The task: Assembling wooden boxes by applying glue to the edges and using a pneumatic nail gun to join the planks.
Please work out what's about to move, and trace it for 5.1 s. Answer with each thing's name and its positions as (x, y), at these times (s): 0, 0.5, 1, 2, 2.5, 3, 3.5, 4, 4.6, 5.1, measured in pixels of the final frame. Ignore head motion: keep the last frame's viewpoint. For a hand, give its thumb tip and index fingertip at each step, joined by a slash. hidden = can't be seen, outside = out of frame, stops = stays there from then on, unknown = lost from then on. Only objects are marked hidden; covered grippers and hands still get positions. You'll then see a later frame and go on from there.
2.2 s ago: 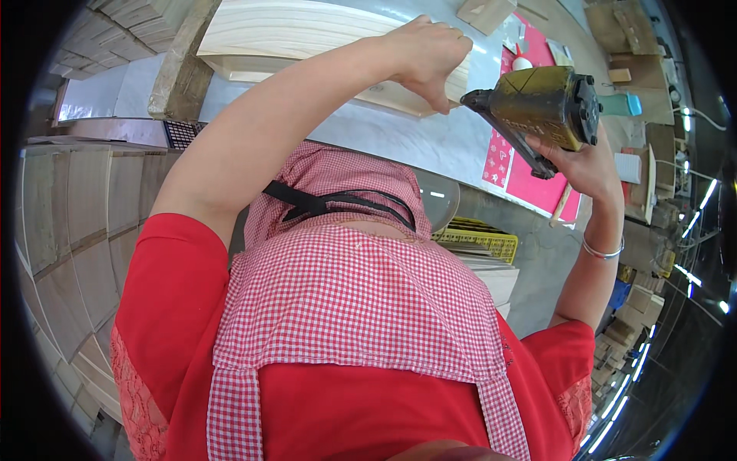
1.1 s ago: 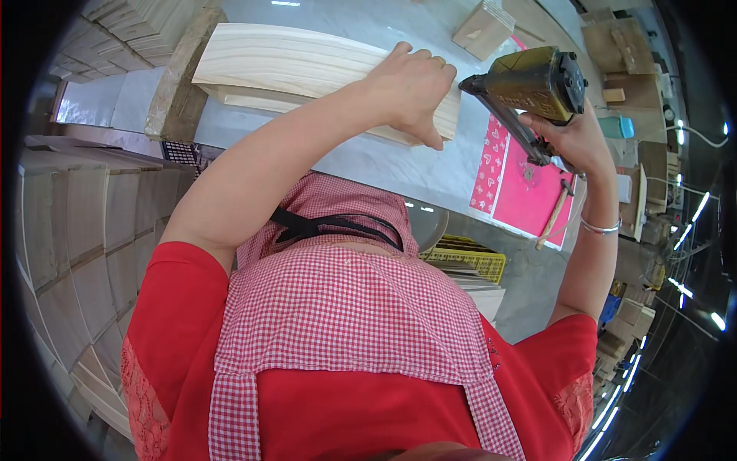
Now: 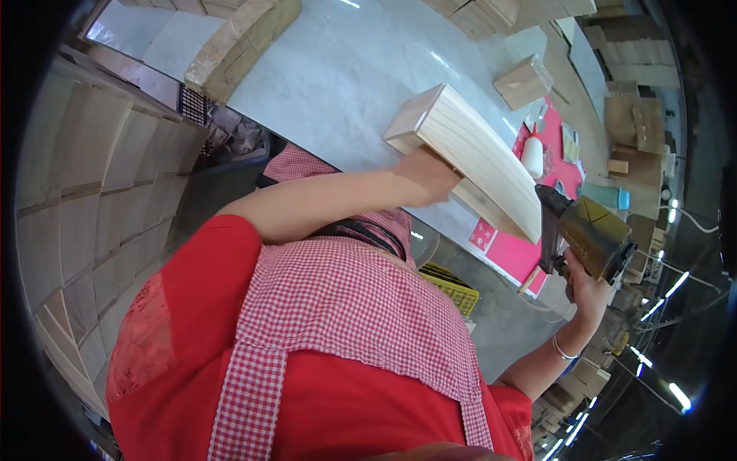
pneumatic nail gun: (587, 234) (587, 196) (580, 257) (590, 172) (557, 119) (550, 111) (541, 120) (536, 162) (599, 217) (587, 174)
left hand: (448, 193)/(451, 165) (417, 154)/(449, 81) (429, 152)/(462, 90) (430, 160)/(459, 97) (431, 160)/(459, 98) (431, 161)/(459, 96) (435, 136)/(442, 94) (425, 126)/(439, 92) (423, 112)/(438, 75) (419, 111)/(442, 75)
right hand: (565, 259)/(582, 242) (572, 214)/(583, 207) (569, 262)/(571, 270) (570, 191)/(584, 186) (537, 151)/(551, 131) (532, 138)/(546, 134) (525, 150)/(537, 127) (522, 201)/(536, 161) (582, 231)/(593, 229) (565, 201)/(583, 186)

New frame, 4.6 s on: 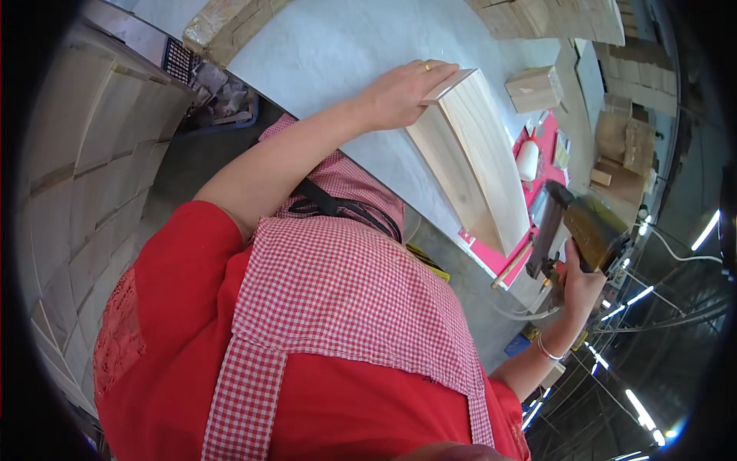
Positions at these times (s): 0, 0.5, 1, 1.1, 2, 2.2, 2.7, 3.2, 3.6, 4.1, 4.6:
pneumatic nail gun: (585, 230) (584, 193) (544, 270) (545, 267) (547, 269) (548, 268) (550, 269) (590, 193) (567, 151) (563, 146) (554, 141)
left hand: (432, 100)/(457, 67) (428, 98)/(461, 68) (433, 98)/(458, 66) (434, 100)/(458, 67) (457, 148)/(451, 69) (467, 142)/(448, 70) (469, 133)/(450, 71) (466, 133)/(449, 70) (467, 142)/(451, 71) stops
right hand: (568, 241)/(577, 240) (560, 215)/(578, 203) (533, 274)/(535, 277) (531, 272)/(532, 277) (533, 272)/(534, 279) (533, 272)/(534, 279) (537, 271)/(539, 275) (562, 216)/(571, 204) (539, 196)/(554, 164) (534, 189)/(551, 157) (534, 182)/(549, 156)

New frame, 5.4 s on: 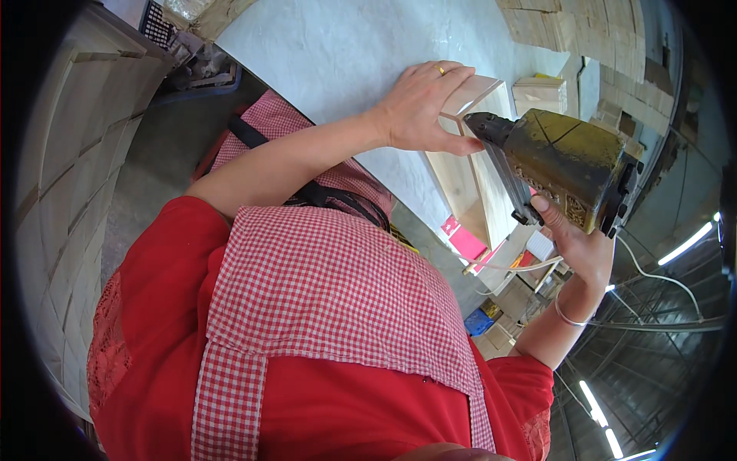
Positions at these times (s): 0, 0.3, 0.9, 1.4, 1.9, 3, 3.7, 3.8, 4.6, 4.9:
rectangular wooden box frame: hidden hidden (472, 166) (466, 163) (461, 137) (439, 96) (473, 127) (475, 126) (430, 103) (429, 103)
pneumatic nail gun: (558, 169) (560, 167) (559, 165) (554, 170) (555, 242) (490, 220) stops
right hand: (530, 204)/(546, 180) (531, 202)/(548, 177) (528, 197)/(546, 173) (528, 193)/(538, 182) (537, 247)/(551, 244) (480, 203)/(470, 185) (513, 217)/(509, 190) (514, 214)/(509, 186) (505, 181)/(478, 156) (477, 206)/(455, 179)

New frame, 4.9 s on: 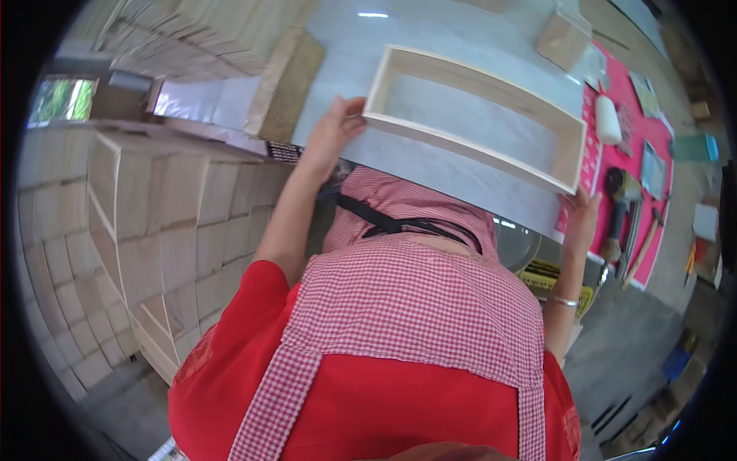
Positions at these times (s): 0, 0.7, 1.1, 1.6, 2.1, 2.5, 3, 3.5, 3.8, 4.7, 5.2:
rectangular wooden box frame: (478, 115) (478, 102) (470, 97) stops
white glue bottle with red nozzle: (607, 119) (607, 119) (607, 119) (621, 115) (560, 91) (426, 97) (422, 74) (429, 36) (452, 36) (592, 106) (622, 135)
left hand: (333, 95)/(360, 100) (352, 29)/(381, 49) (343, 59)/(346, 62) (426, 118)/(417, 134) (471, 150)/(490, 130) (469, 173)/(484, 152) (470, 173)/(486, 152) (470, 170)/(483, 147) (469, 171)/(482, 148) (463, 171)/(472, 145) (459, 170)/(468, 143)
right hand: (595, 192)/(566, 177) (615, 131)/(582, 123) (602, 113)/(616, 113) (612, 111)/(631, 123) (575, 102)/(591, 91) (443, 110)/(471, 69) (439, 87)/(468, 52) (441, 45)/(472, 20) (463, 43)/(494, 22) (598, 110)/(618, 104) (620, 134)/(642, 133)

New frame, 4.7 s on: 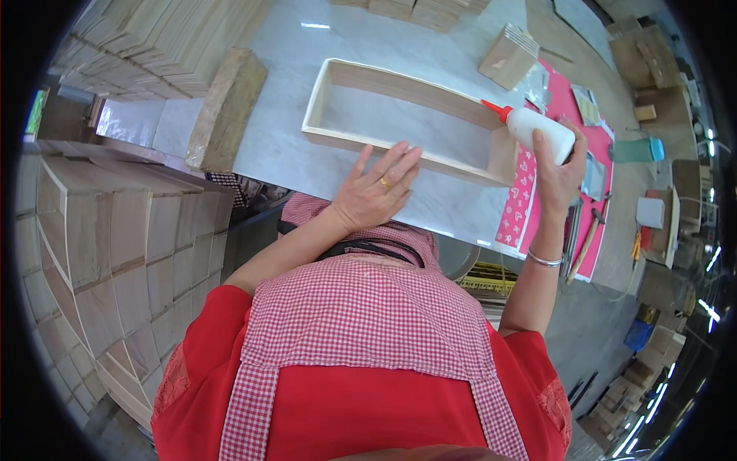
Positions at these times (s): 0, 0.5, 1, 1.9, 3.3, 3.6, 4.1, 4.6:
white glue bottle with red nozzle: (538, 133) (565, 157) (564, 191) (405, 147) (547, 203) (561, 210) (553, 145) (540, 131)
left hand: (406, 192)/(415, 169) (402, 192)/(410, 166) (402, 189)/(410, 163) (413, 202)/(418, 183) (406, 208)/(412, 182) (405, 207)/(410, 180) (391, 216)/(400, 192) (380, 203)/(390, 179)
right hand: (542, 133)/(563, 127) (563, 154)/(585, 151) (563, 187)/(584, 181) (413, 140)/(442, 116) (550, 198)/(569, 188) (565, 205)/(581, 197) (544, 142)/(563, 152) (561, 304)/(566, 309)

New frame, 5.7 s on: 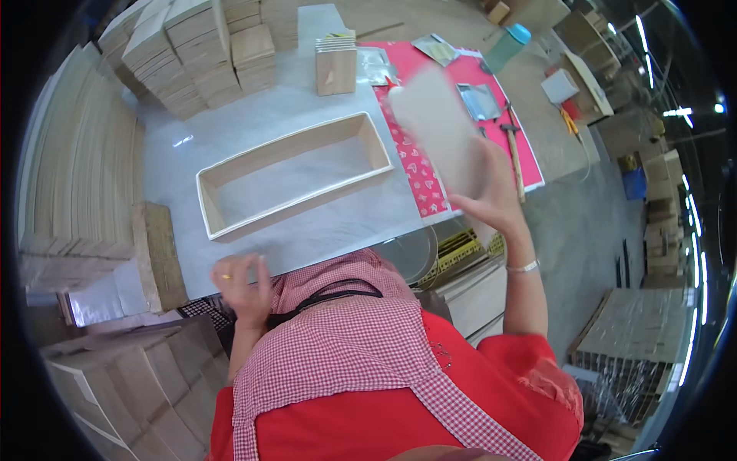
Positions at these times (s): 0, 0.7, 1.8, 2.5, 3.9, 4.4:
rectangular wooden box frame: (295, 175) (295, 175) (295, 212) (298, 213) (320, 198) (332, 195)
pneumatic nail gun: (465, 155) (465, 155) (465, 155) (465, 155) (445, 154) (438, 151)
thin plywood panel: (440, 129) (261, 178) (278, 177) (286, 176) (279, 171) (277, 168)
left hand: (260, 265)/(250, 257) (222, 248)/(204, 238) (212, 247)/(201, 242) (208, 251)/(199, 245) (357, 174)/(342, 137) (357, 174)/(344, 134)
right hand: (454, 200)/(480, 145) (324, 177)/(267, 130) (374, 137)/(373, 124) (393, 171)/(396, 167) (449, 176)/(459, 170) (442, 175)/(452, 169)

